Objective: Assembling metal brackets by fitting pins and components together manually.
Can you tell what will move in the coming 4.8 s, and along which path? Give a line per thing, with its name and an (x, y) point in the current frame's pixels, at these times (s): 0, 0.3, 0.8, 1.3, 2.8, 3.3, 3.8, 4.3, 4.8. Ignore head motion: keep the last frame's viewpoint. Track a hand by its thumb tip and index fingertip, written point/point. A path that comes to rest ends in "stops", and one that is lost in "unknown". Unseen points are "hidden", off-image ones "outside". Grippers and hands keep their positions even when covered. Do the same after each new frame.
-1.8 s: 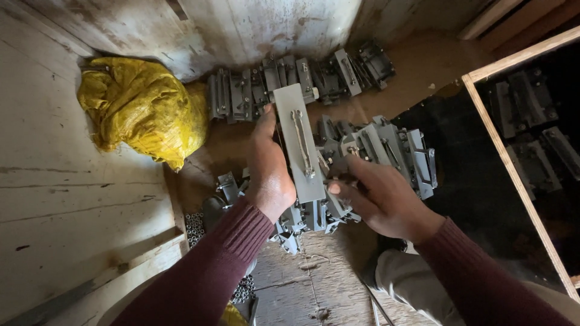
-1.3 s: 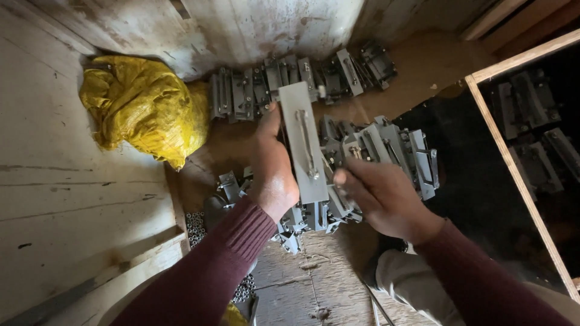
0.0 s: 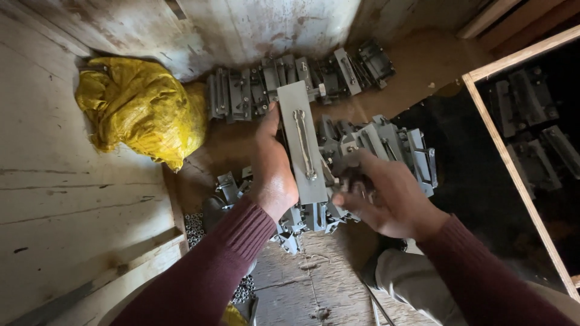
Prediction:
grey metal bracket with handle and bolts: (302, 142) (302, 143) (305, 144) (323, 158) (343, 178) (348, 176) (349, 190) (353, 216) (322, 279)
left hand: (279, 100)/(278, 94) (276, 104)/(288, 96) (278, 110)/(278, 102) (292, 109)/(301, 101) (341, 128)/(360, 143) (350, 128)/(362, 148) (348, 140)/(355, 148) (344, 182)/(345, 170) (324, 272)/(314, 256)
right hand: (334, 199)/(342, 182) (342, 180)/(340, 187) (337, 193)/(337, 185) (353, 147)/(359, 129) (389, 124)/(368, 168) (390, 137)/(380, 142) (400, 146)/(381, 179) (409, 151)/(375, 195) (386, 160)/(366, 176)

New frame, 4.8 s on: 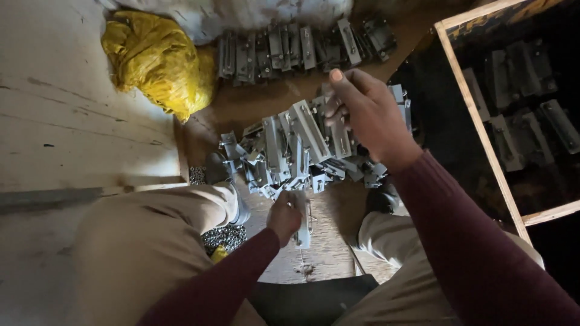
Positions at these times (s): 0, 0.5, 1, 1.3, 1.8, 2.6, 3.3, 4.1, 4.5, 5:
grey metal bracket with handle and bolts: (301, 220) (302, 194) (316, 207) (324, 222) (325, 221) (294, 200) hidden hidden hidden hidden
left hand: (303, 213)/(296, 200) (306, 198)/(292, 203) (322, 213)/(301, 212) (333, 219)/(333, 217) (326, 213)/(324, 205) (289, 201)/(287, 205) (300, 178)/(295, 185) (250, 86)/(258, 83) (252, 86)/(258, 87) (252, 86)/(260, 88)
right hand: (335, 70)/(325, 93) (329, 75)/(321, 100) (316, 89)/(312, 104) (314, 89)/(311, 108) (317, 99)/(317, 115) (314, 101)/(315, 116) (319, 83)/(322, 103) (270, 68)/(267, 68) (255, 65)/(266, 71) (262, 43)/(269, 50)

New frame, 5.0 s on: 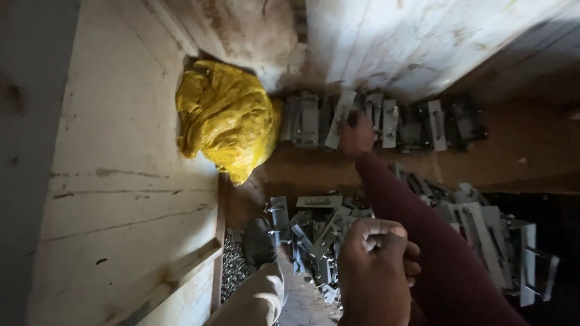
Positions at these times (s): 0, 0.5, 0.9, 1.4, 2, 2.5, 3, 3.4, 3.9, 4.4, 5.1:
grey metal bracket with handle and bolts: (342, 119) (387, 99) (452, 201) (513, 295) (510, 294) (508, 294) (509, 301) (512, 313) (497, 310) (485, 308) (482, 295)
left hand: (402, 232)/(412, 236) (385, 214)/(392, 209) (383, 186)/(419, 185) (550, 286)/(530, 246) (547, 256)/(466, 211) (548, 260)/(510, 243) (494, 253)/(529, 271) (535, 286)/(543, 261) (496, 246)/(529, 252) (549, 284)/(528, 262) outside/(478, 224)
right hand: (342, 104)/(344, 110) (407, 80)/(396, 74) (472, 192)/(451, 169) (514, 293)/(487, 265) (516, 284)/(491, 277) (505, 321)/(502, 279) outside/(530, 290) outside/(516, 294) (570, 315)/(543, 259) (535, 286)/(513, 261) (514, 254)/(473, 249)

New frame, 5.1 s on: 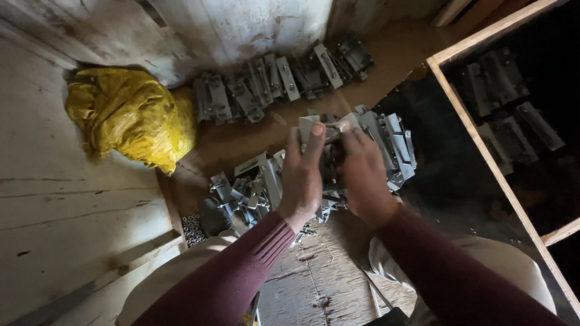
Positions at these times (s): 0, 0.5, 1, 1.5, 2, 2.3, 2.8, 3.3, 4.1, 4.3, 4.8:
grey metal bracket with handle and bolts: (321, 163) (322, 157) (322, 159) (324, 157) (310, 157) (307, 159) (287, 145) (282, 147) (298, 158) (304, 162) (306, 163)
left hand: (333, 117)/(315, 117) (333, 114)/(322, 116) (318, 113)/(308, 123) (314, 106)/(316, 104) (301, 103)/(304, 97) (298, 108)/(299, 103) (273, 103)/(291, 98) (259, 89)/(278, 93) (289, 92)/(318, 108) (295, 100)/(307, 101) (306, 111)/(324, 121)
right hand: (331, 125)/(315, 136) (341, 122)/(327, 132) (342, 114)/(339, 135) (353, 116)/(341, 128) (337, 107)/(331, 114) (323, 118)/(321, 132) (292, 190)/(302, 140) (291, 195)/(303, 149) (330, 126)/(327, 111) (307, 156)/(316, 121) (308, 160)/(323, 130)

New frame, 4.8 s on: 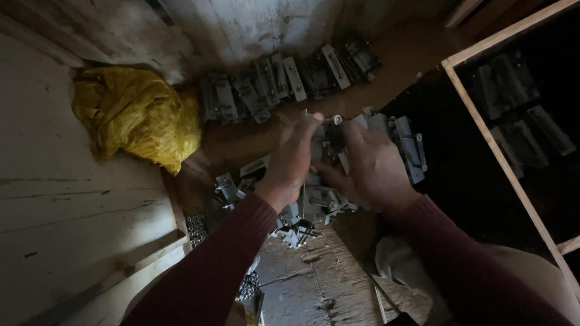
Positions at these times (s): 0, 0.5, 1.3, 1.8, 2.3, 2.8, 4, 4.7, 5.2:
grey metal bracket with handle and bolts: (316, 166) (322, 168) (312, 159) (315, 164) (309, 167) (307, 171) (300, 169) (309, 174) (308, 171)
left hand: (318, 113)/(334, 123) (324, 119)/(331, 151) (287, 97)/(335, 118) (297, 96)/(336, 124) (291, 104)/(329, 132) (295, 110)/(329, 137) (271, 109)/(279, 110) (286, 118)/(314, 119) (287, 114)/(316, 122)
right hand: (318, 163)/(333, 133) (330, 153)/(346, 145) (342, 130)/(334, 127) (345, 137)/(344, 121) (342, 156)/(342, 131) (347, 146)/(350, 159) (317, 232)/(317, 130) (317, 238)/(313, 138) (303, 223)/(306, 134)

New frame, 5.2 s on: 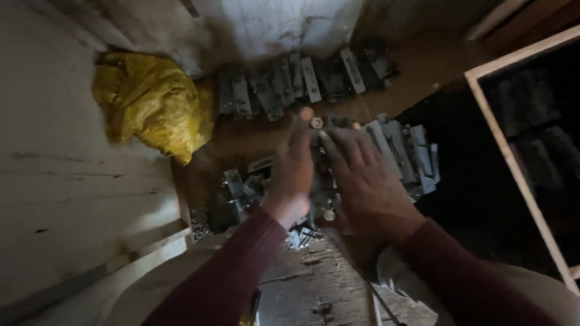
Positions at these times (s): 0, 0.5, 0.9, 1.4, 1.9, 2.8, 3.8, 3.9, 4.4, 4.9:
grey metal bracket with handle and bolts: (320, 172) (327, 172) (308, 160) (300, 150) (301, 153) (318, 165) (325, 150) stops
left hand: (305, 113)/(332, 124) (327, 115)/(325, 148) (294, 98)/(317, 109) (278, 83)/(314, 127) (273, 86)/(311, 133) (316, 110)/(339, 117) (346, 141)/(320, 115) (341, 148)/(322, 116) (343, 148)/(321, 120) (343, 147)/(325, 121)
right hand: (310, 223)/(321, 135) (329, 204)/(330, 136) (322, 211)/(350, 95) (335, 161)/(349, 178) (328, 184)/(330, 157) (355, 135)/(357, 158) (344, 133)/(354, 132) (367, 127)/(361, 148) (362, 122)/(355, 131) (349, 135)/(350, 149)

